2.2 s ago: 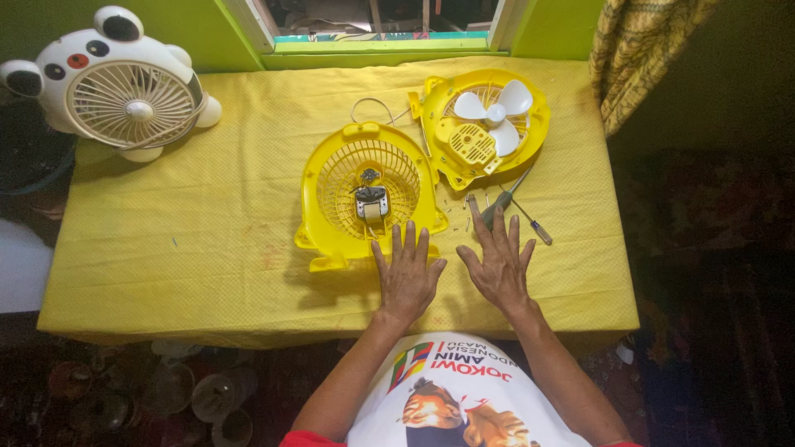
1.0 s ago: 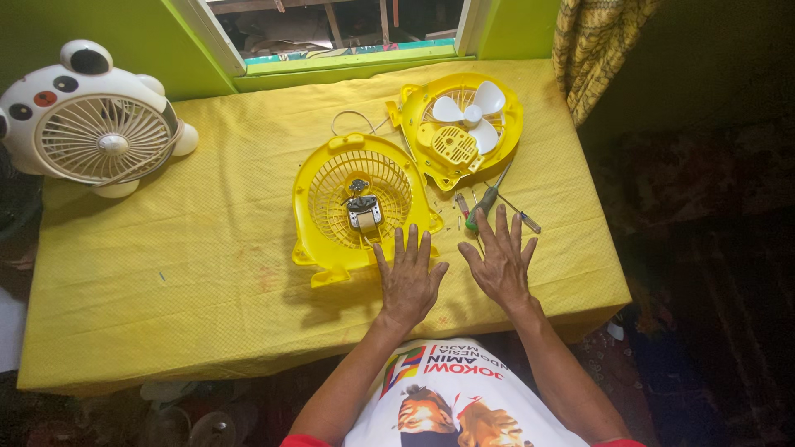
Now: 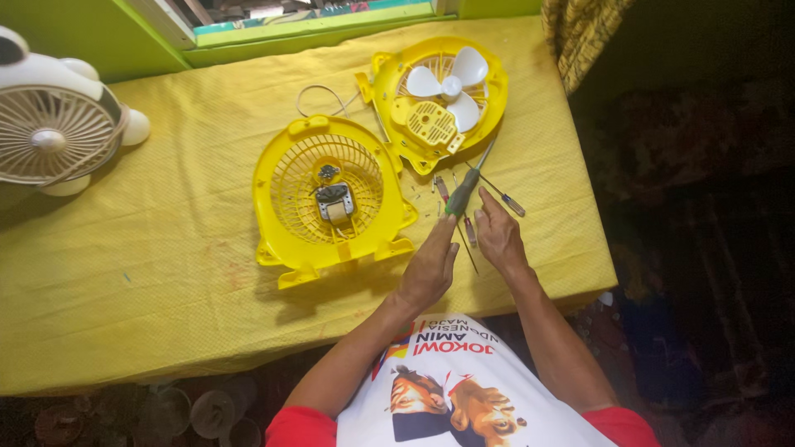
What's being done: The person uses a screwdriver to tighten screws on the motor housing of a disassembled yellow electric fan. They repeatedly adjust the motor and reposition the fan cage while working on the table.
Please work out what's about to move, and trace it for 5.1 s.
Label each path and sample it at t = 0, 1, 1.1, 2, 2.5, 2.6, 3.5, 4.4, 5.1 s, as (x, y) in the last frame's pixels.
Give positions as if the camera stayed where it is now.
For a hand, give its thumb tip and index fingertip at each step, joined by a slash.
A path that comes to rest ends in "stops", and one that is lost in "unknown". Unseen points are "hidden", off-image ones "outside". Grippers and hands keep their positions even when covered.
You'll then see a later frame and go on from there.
green-handled screwdriver: (468, 184) (488, 184) (488, 184) (485, 185) (475, 183) stops
small metal screw: hidden (443, 206) (444, 206) (448, 205) (466, 213) (464, 215) (326, 193) (320, 189) hidden
left hand: (457, 246)/(453, 215) (471, 233)/(460, 207) (453, 225)/(446, 205) (441, 208)/(435, 189) (461, 217)/(451, 203) (461, 218)/(449, 203) (297, 201)/(285, 169) (303, 204)/(298, 167) (303, 206)/(298, 167)
right hand: (479, 211)/(484, 188) (486, 214)/(493, 193) (483, 216)/(489, 196) (487, 218)/(489, 202) (476, 212)/(473, 207) (473, 210)/(469, 206) (333, 189)/(334, 184) (325, 186)/(326, 180) (326, 188)/(326, 185)

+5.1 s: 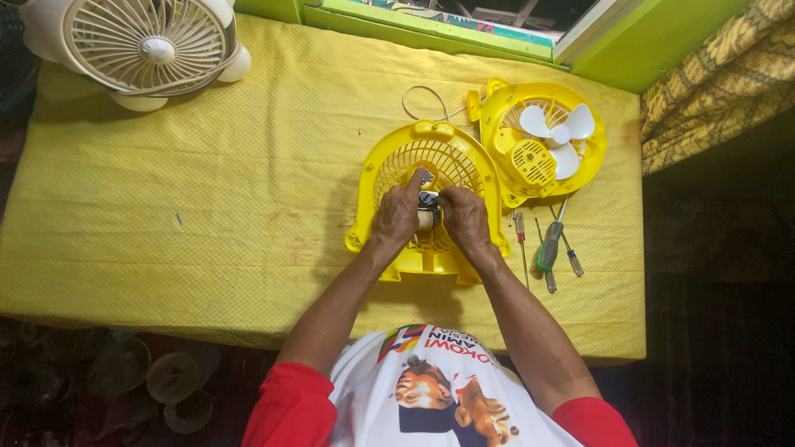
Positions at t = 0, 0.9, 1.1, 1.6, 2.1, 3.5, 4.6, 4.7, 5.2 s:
green-handled screwdriver: (554, 233) (554, 233) (554, 233) (554, 233) (554, 233) (623, 266) (474, 168) stops
left hand: (408, 207)/(419, 169) (406, 199)/(412, 164) (405, 200)/(413, 167) (452, 207)/(456, 179) (553, 258)/(551, 229) (603, 282)/(629, 244) (458, 195)/(464, 176) stops
right hand: (442, 198)/(442, 196) (452, 203)/(441, 201) (452, 204)/(440, 200) (537, 210)/(538, 202) (584, 257)/(579, 248) (633, 286)/(642, 263) (474, 184)/(493, 152) stops

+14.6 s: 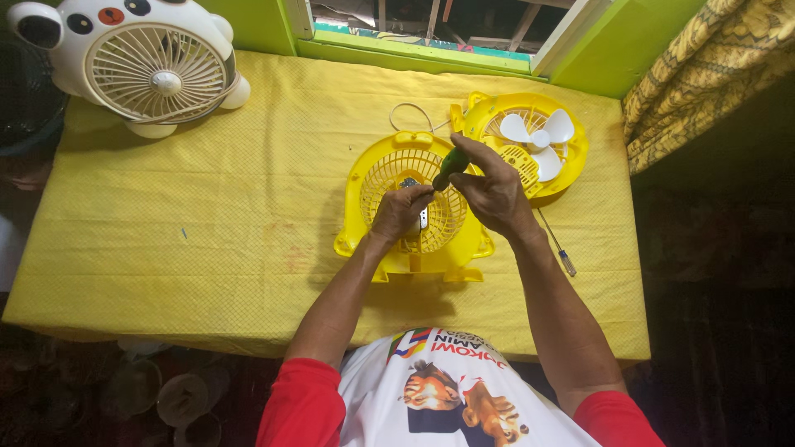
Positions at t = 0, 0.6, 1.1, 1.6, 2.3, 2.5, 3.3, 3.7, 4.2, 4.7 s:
green-handled screwdriver: (450, 168) (453, 165) (437, 165) (422, 165) (414, 169) stops
left hand: (432, 198)/(432, 188) (433, 197)/(434, 187) (415, 194)/(421, 184) (406, 196)/(409, 187) stops
right hand: (451, 179)/(451, 138) (444, 168)/(460, 146) (432, 171)/(444, 139) (417, 173)/(424, 143) (416, 183)/(410, 148) (412, 176)/(403, 146) (406, 172)/(419, 145) (408, 172)/(409, 145) (408, 178)/(405, 146) (411, 176)/(406, 139)

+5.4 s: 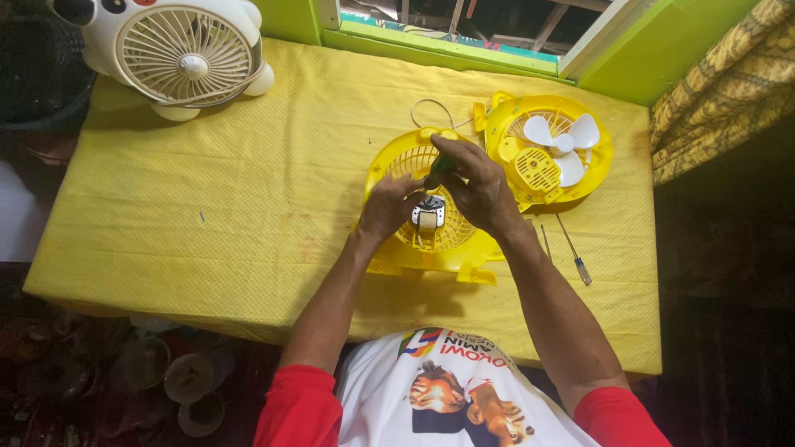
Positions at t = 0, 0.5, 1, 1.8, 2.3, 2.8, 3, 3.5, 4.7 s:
left hand: (426, 195)/(428, 179) (425, 194)/(419, 186) (426, 194)/(418, 188) stops

